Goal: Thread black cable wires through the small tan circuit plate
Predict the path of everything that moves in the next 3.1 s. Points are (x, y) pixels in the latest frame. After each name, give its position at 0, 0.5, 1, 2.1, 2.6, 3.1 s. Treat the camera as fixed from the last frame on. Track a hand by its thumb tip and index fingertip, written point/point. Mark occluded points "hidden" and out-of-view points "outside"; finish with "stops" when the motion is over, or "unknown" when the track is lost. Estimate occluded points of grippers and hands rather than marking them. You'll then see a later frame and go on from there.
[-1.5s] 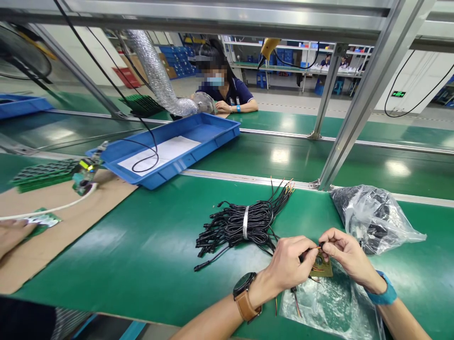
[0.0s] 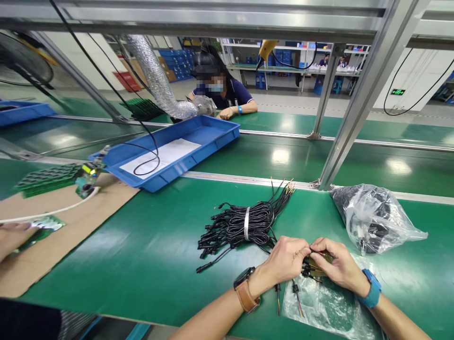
left hand: (307, 248)/(299, 262) (306, 247)/(306, 252) (306, 247)/(303, 257) (303, 247)/(302, 256) stops
right hand: (313, 254)/(312, 257) (315, 251)/(314, 252) (312, 254)/(313, 257) (310, 254)/(307, 251) (313, 255)/(309, 248) (310, 253)/(310, 255)

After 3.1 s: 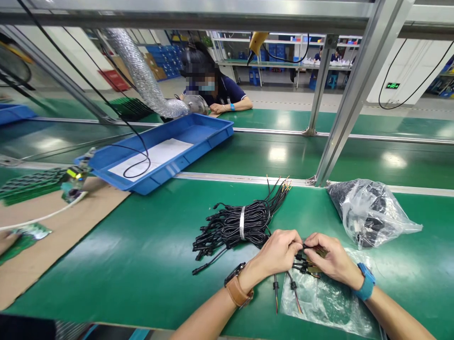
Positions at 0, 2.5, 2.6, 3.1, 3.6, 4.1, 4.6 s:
left hand: (297, 245)/(299, 251) (296, 240)/(298, 241) (296, 240)/(298, 243) (300, 246)/(296, 250) stops
right hand: (307, 250)/(307, 252) (339, 234)/(339, 227) (333, 234)/(332, 232) (323, 234)/(323, 235) (318, 242)/(317, 243) (316, 241)/(314, 242) (319, 237)/(315, 236)

